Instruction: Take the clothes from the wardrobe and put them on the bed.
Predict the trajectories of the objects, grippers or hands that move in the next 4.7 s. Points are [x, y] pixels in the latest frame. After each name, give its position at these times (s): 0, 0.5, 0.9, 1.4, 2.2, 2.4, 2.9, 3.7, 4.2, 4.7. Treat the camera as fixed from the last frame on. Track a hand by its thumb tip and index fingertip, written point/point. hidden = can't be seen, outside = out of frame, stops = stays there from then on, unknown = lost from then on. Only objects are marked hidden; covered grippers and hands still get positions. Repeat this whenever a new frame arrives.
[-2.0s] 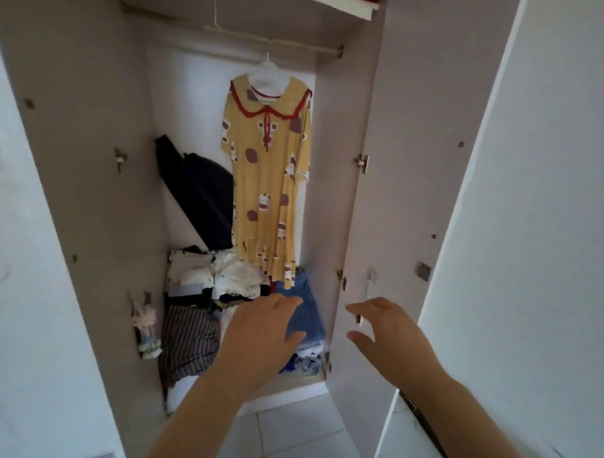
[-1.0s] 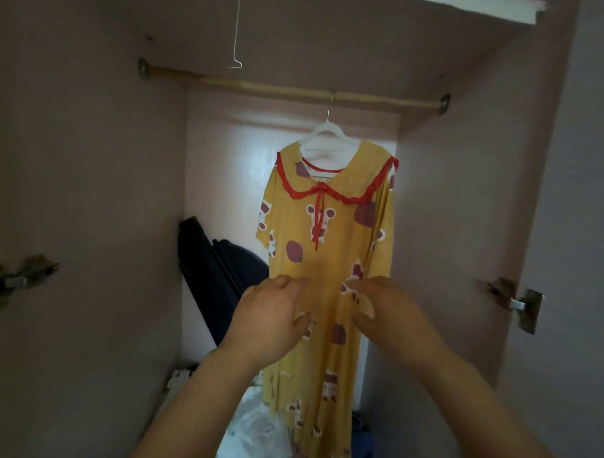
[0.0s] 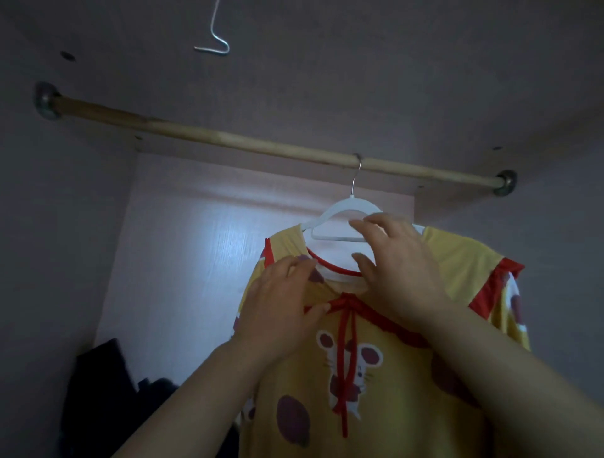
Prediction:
yellow dress with red trim on a hanger: [363, 387] [358, 350] [356, 361] outside hidden hidden hidden hidden hidden hidden
left hand: [333, 295]/[319, 255] [336, 260]/[322, 218] [322, 238]/[304, 192] [334, 364]/[305, 325] outside unknown
right hand: [358, 255]/[354, 220] [354, 240]/[365, 197] [355, 234]/[373, 195] [371, 363]/[387, 317] unknown

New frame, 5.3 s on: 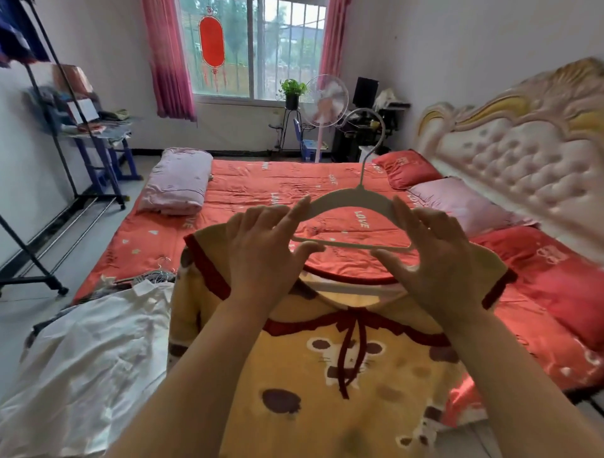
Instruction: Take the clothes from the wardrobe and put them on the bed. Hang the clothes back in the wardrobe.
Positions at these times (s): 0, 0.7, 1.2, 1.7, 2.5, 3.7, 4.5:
yellow dress with red trim on a hanger: [340, 397] [321, 257] [301, 268] [289, 310] [296, 300] stops
white collared shirt on a hanger: [94, 368] [94, 368] [94, 368] [94, 368] [94, 368] [124, 378] [132, 319]
left hand: [319, 244]/[301, 201] [298, 208]/[289, 185] [280, 229]/[272, 214] [266, 277]/[256, 265] [258, 270]/[251, 263] [154, 288]/[148, 280] [106, 242]/[109, 234]
right hand: [374, 247]/[402, 195] [323, 207]/[329, 181] [298, 229]/[300, 211] [284, 273]/[287, 262] [276, 269]/[272, 259] [170, 280]/[173, 281] [126, 252]/[120, 238]

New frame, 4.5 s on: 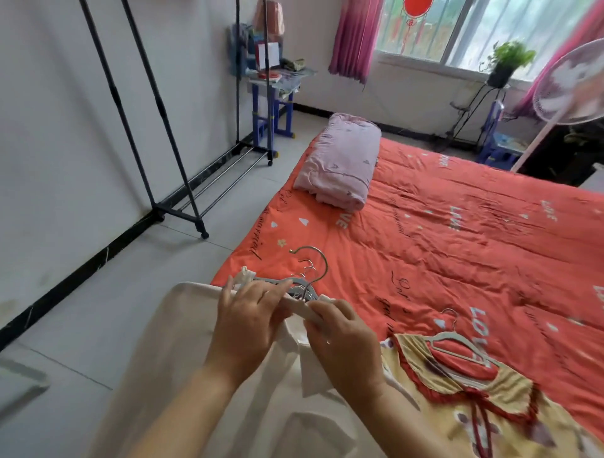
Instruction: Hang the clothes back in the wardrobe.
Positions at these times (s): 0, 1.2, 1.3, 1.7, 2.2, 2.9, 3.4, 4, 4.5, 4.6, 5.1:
white collared shirt on a hanger: [274, 406] hidden hidden hidden outside outside outside stops

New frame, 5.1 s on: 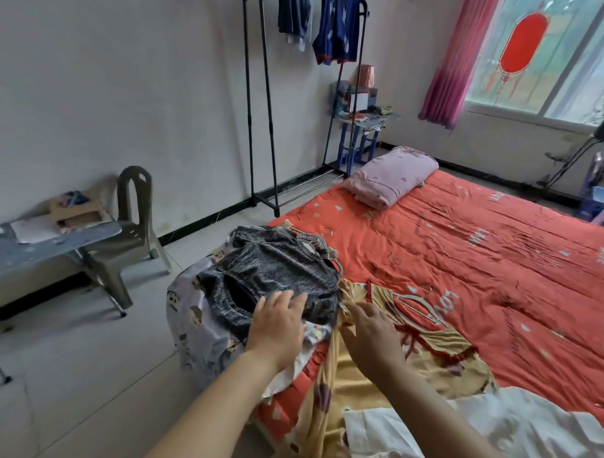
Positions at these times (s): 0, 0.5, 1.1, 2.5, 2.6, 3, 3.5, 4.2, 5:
dark grey knit top on a hanger: [274, 274] [274, 274] [274, 274] [280, 244] [281, 236] [282, 224] [285, 319] hidden hidden
left hand: [306, 315]/[303, 283] [256, 250]/[259, 229] [280, 227]/[284, 217] [288, 210]/[293, 201] [287, 203]/[293, 196] [292, 202]/[305, 179] [320, 277]/[349, 245] unknown
right hand: [337, 322]/[343, 296] [288, 266]/[296, 253] [297, 236]/[305, 232] [297, 215]/[300, 208] [297, 209]/[301, 201] [308, 195]/[313, 184] [341, 288]/[354, 267] unknown

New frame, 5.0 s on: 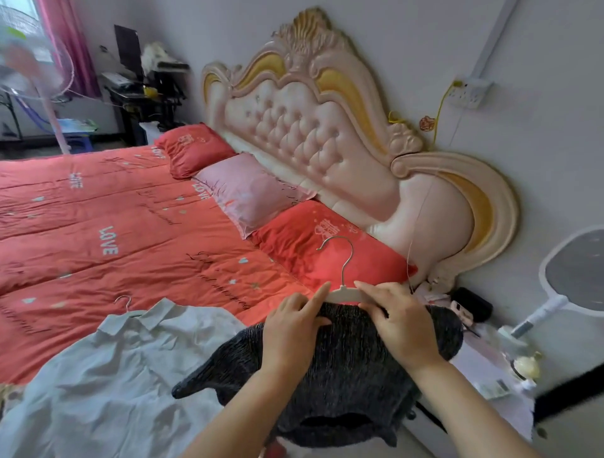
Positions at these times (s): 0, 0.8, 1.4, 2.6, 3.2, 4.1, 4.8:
dark grey knit top on a hanger: [340, 373] [279, 279] [263, 310] [229, 322] stops
left hand: [326, 319]/[330, 284] [256, 252]/[252, 237] [235, 287]/[224, 276] outside unknown
right hand: [363, 306]/[357, 280] [271, 244]/[264, 235] [252, 276]/[244, 270] outside unknown

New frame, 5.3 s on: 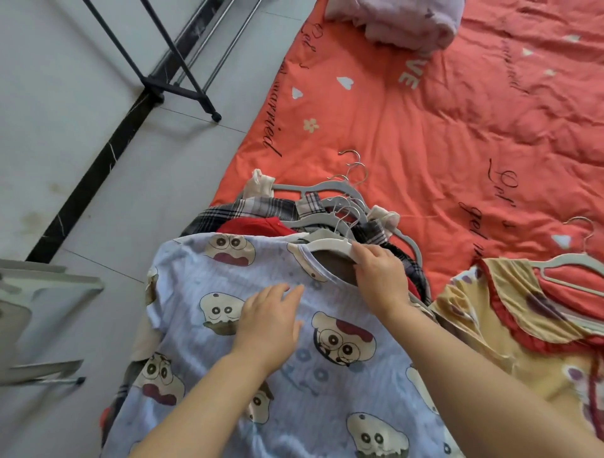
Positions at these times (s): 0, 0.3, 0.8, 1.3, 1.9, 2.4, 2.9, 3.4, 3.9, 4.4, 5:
light blue cartoon-print shirt on a hanger: [293, 373] [306, 389] outside hidden hidden hidden outside [577, 414] outside stops
left hand: [302, 308]/[301, 271] [304, 301]/[304, 251] unknown
right hand: [363, 265]/[355, 252] [368, 300]/[357, 276] unknown

